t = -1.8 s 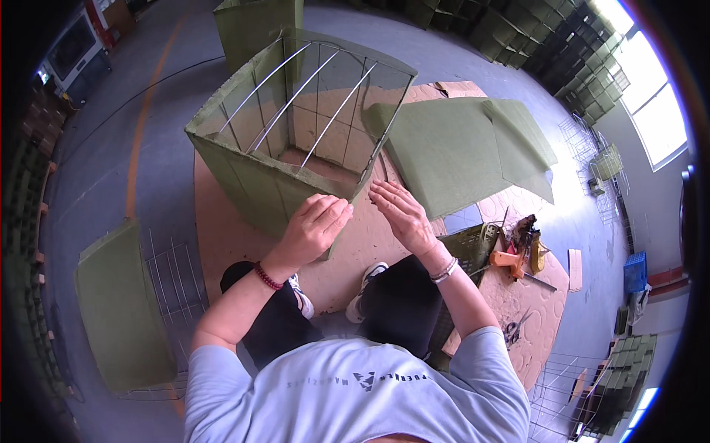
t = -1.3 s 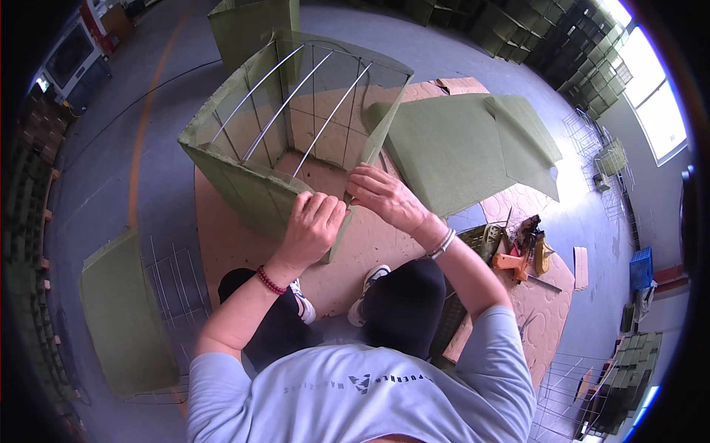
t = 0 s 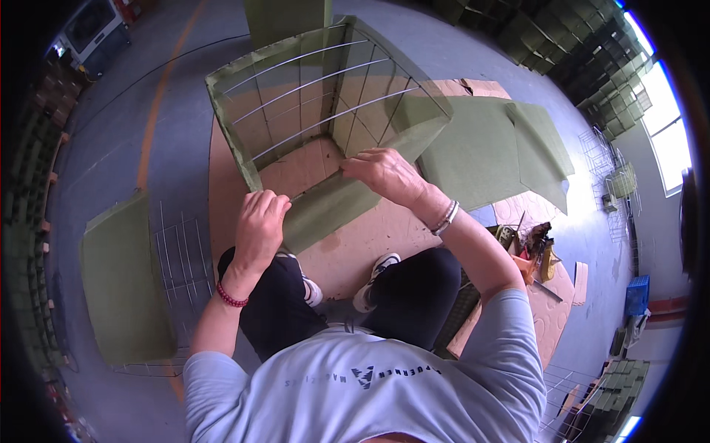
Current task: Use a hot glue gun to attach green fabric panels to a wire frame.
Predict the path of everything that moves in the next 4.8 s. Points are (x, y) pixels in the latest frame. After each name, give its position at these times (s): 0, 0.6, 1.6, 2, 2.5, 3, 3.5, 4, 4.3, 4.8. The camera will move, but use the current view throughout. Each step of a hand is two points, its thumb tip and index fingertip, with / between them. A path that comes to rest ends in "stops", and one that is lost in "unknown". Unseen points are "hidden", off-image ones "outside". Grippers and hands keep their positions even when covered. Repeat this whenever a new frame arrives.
left hand: (289, 205)/(284, 203) (328, 175)/(317, 177) (334, 169)/(333, 176) (334, 176)/(332, 178) (320, 187)/(320, 179) (321, 176)/(312, 180) (312, 198)/(310, 188) (301, 181)/(297, 175) (293, 209)/(292, 194) (296, 191)/(292, 194)
right hand: (353, 176)/(349, 165) (335, 168)/(338, 167) (336, 165)/(345, 166) (343, 168)/(344, 166) (336, 182)/(334, 177) (352, 144)/(343, 138) (342, 177)/(339, 171) (333, 192)/(322, 184) (315, 194)/(309, 177) (306, 215)/(309, 192)

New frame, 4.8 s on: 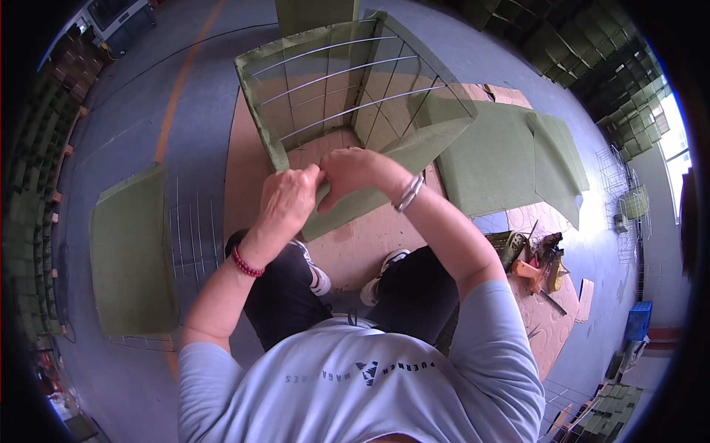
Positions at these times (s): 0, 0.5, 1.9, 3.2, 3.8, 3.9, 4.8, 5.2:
wire frame box covered in green fabric: (346, 120) (343, 127) (341, 124) (358, 129) (366, 129) (368, 128) (370, 134) (376, 129)
left hand: (317, 177)/(313, 180) (350, 196)/(320, 178) (308, 203)/(291, 193) (373, 174)/(371, 153) (430, 145)/(412, 106) (406, 96)/(392, 89) (425, 154)/(411, 143) (416, 125)/(407, 116)
right hand: (325, 202)/(329, 180) (338, 195)/(352, 176) (328, 194)/(344, 174) (391, 180)/(406, 181) (371, 173)/(385, 163) (373, 161)/(398, 170) (412, 149)/(414, 156) (412, 138)/(423, 150)

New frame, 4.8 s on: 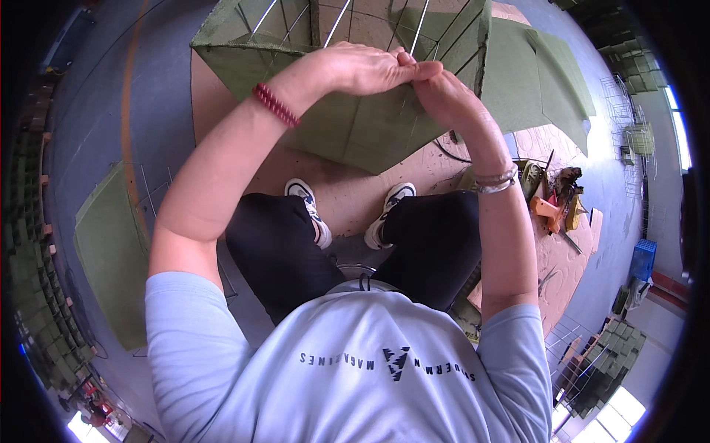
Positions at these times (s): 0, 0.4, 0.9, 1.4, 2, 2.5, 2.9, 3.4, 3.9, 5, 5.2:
wire frame box covered in green fabric: (346, 58) (354, 51) (352, 40) (349, 36) (344, 41) (338, 57) (340, 58) (351, 47) (359, 39) (322, 22) (326, 20)
left hand: (428, 78)/(404, 63) (412, 40)/(396, 29) (410, 71)/(355, 85) (323, 55)/(315, 36) outside/(316, 3) (351, 64)/(312, 51) (358, 32)/(318, 24) (376, 105)/(366, 61) (420, 56)/(372, 68) (211, 6)/(245, 17) (313, 51)/(299, 38)
right hand: (408, 71)/(410, 79) (405, 57)/(421, 70) (403, 81)/(405, 79) (343, 84)/(355, 52) (316, 68)/(345, 51) (353, 69)/(369, 71) (342, 67)/(373, 73) (392, 105)/(421, 96) (371, 88)/(399, 84) (236, 62)/(261, 68) outside

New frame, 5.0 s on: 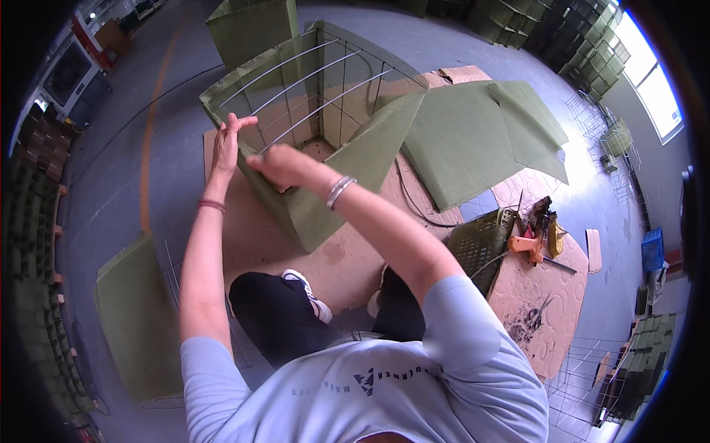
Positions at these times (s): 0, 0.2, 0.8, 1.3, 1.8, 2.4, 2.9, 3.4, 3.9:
wire frame box covered in green fabric: (311, 131) (312, 132) (300, 152) (299, 143) (301, 150) (308, 149) (310, 123) (304, 112) (323, 125)
left hand: (233, 117)/(256, 126) (305, 156)/(296, 147) (244, 187)/(233, 187) (299, 157)/(290, 169) (320, 173)/(286, 188) (276, 118)/(250, 90) (293, 84)/(276, 95) (280, 99)/(266, 104) (316, 107)/(306, 106)
right hand: (254, 163)/(271, 168) (334, 106)/(338, 110) (296, 188)/(324, 181) (297, 164)/(311, 166) (331, 173)/(363, 176) (324, 181)/(362, 195) (340, 219)/(352, 201) (488, 233)/(489, 229) (528, 244)/(526, 253)

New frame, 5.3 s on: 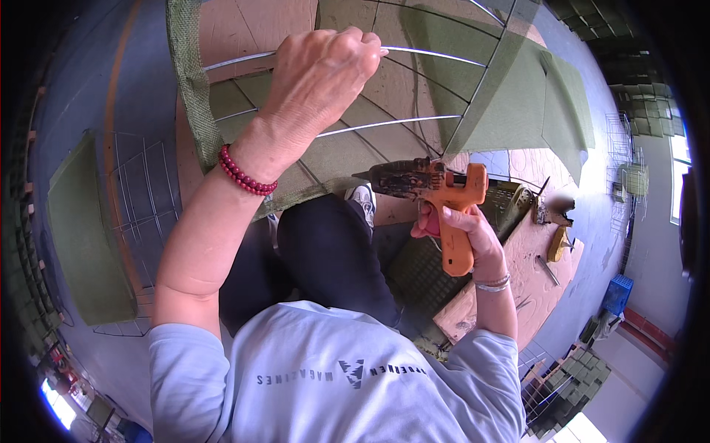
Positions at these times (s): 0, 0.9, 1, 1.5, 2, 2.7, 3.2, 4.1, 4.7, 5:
orange hot glue gun: (444, 197) (443, 195) (443, 197) (453, 207) (457, 207) (461, 210) (467, 210) (473, 209) (478, 204) (483, 203)
right hand: (443, 211)/(427, 196) (446, 213)/(428, 205) (444, 217)/(428, 210) (448, 224)/(436, 217) (452, 226)/(441, 219) (453, 228)/(445, 222) (457, 227)/(450, 219) (463, 224)/(457, 216) (468, 215)/(460, 213) (473, 212)/(466, 210)

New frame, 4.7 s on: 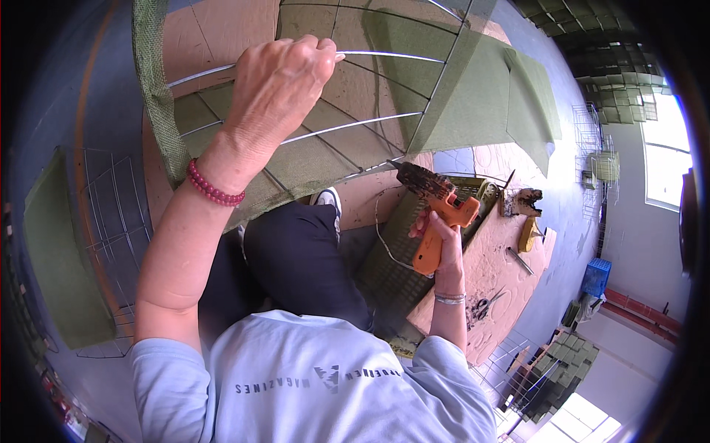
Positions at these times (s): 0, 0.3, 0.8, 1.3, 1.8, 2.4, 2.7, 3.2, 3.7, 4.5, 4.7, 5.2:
orange hot glue gun: (442, 202) (447, 200) (447, 200) (440, 206) (449, 197) (458, 187) (462, 182) (467, 171) (473, 161) (482, 146) (483, 142) (487, 135)
left hand: (334, 55)/(310, 61) (335, 54)/(312, 62) (336, 55)/(312, 61) (335, 55)/(311, 61) (334, 56)/(310, 64) (334, 52)/(313, 60) (330, 53)/(326, 47) (328, 49)/(317, 53) (330, 51)/(323, 46) (336, 55)/(315, 61) (335, 55)/(316, 62) (326, 54)/(318, 53)
right hand: (433, 213)/(424, 212) (437, 210)/(431, 209) (436, 210)/(430, 210) (430, 217)/(424, 215) (437, 206)/(432, 206) (441, 198)/(440, 192) (444, 192)/(444, 185) (450, 182)/(450, 178) (455, 171)/(455, 167) (464, 157)/(464, 154) (465, 153)/(465, 150) (468, 145)/(469, 145)

